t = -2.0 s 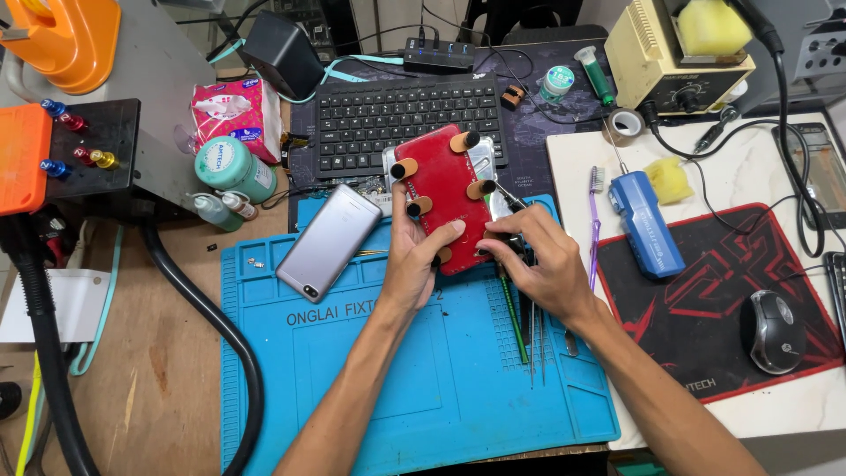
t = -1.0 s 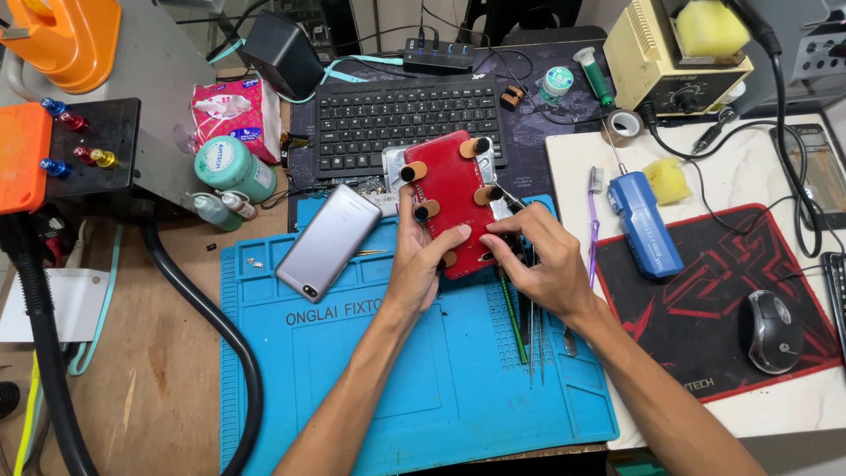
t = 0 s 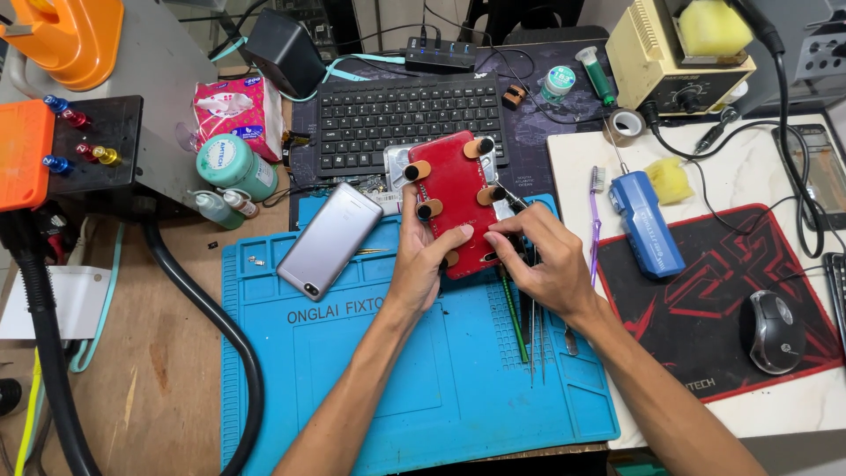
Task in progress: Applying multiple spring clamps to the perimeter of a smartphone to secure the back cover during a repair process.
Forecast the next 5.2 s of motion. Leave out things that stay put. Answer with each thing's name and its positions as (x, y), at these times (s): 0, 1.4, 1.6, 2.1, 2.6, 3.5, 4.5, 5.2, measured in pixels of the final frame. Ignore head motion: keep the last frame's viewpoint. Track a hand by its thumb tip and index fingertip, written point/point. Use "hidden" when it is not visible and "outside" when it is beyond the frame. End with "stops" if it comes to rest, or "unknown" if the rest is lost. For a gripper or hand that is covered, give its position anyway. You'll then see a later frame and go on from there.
red smartphone with clamps: (456, 204) (457, 207) (458, 207) (459, 208) (441, 199) (444, 188) (476, 212) (491, 226)
small black clamp with tan pad: (508, 238) (509, 240) (509, 240) (510, 240) (495, 232) (501, 208) (526, 238) hidden
left hand: (476, 226)/(439, 169) (477, 229)/(441, 172) (476, 228)/(442, 172) (478, 229)/(443, 174) (464, 217)/(425, 166) (456, 206)/(426, 168) (446, 199)/(456, 195) (488, 223)/(470, 187)
right hand: (490, 234)/(489, 229) (489, 235)/(489, 232) (490, 235)/(489, 232) (489, 233)/(488, 230) (485, 231)/(482, 218) (459, 266)/(475, 201) (484, 239)/(509, 181) (498, 234)/(502, 199)

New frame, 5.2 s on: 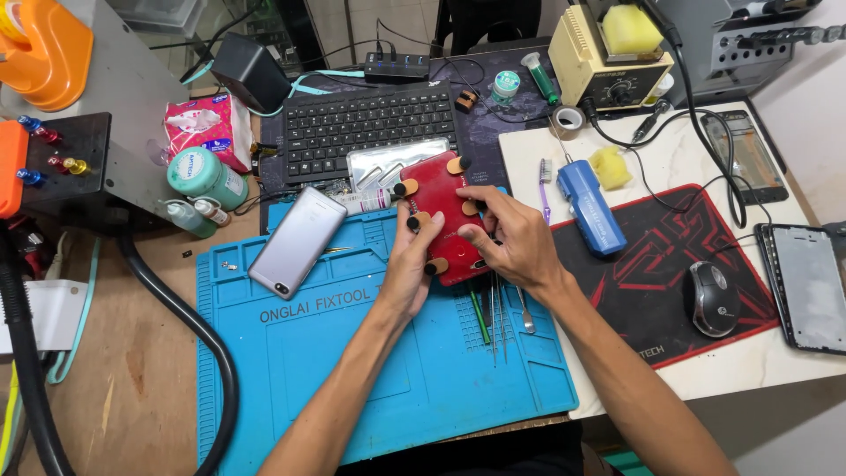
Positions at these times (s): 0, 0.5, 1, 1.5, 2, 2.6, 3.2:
red smartphone with clamps: (448, 218) (446, 217) (440, 218) (373, 202) (266, 197) (244, 201) (322, 195)
silver smartphone: (297, 243) (297, 243) (297, 243) (297, 243) (297, 243) (314, 256) (410, 239)
small black clamp with tan pad: hidden hidden (481, 249) (413, 241) (315, 227) (291, 233) (361, 241)
left hand: (443, 214)/(428, 184) (448, 218)/(426, 183) (440, 215)/(416, 179) (375, 195)/(362, 165) (271, 194)/(255, 172) (246, 198)/(233, 178) (328, 188)/(308, 153)
right hand: (454, 224)/(458, 193) (461, 215)/(464, 190) (456, 216)/(460, 187) (418, 213)/(402, 185) (345, 235)/(325, 202) (353, 246)/(320, 212) (426, 276)/(439, 221)

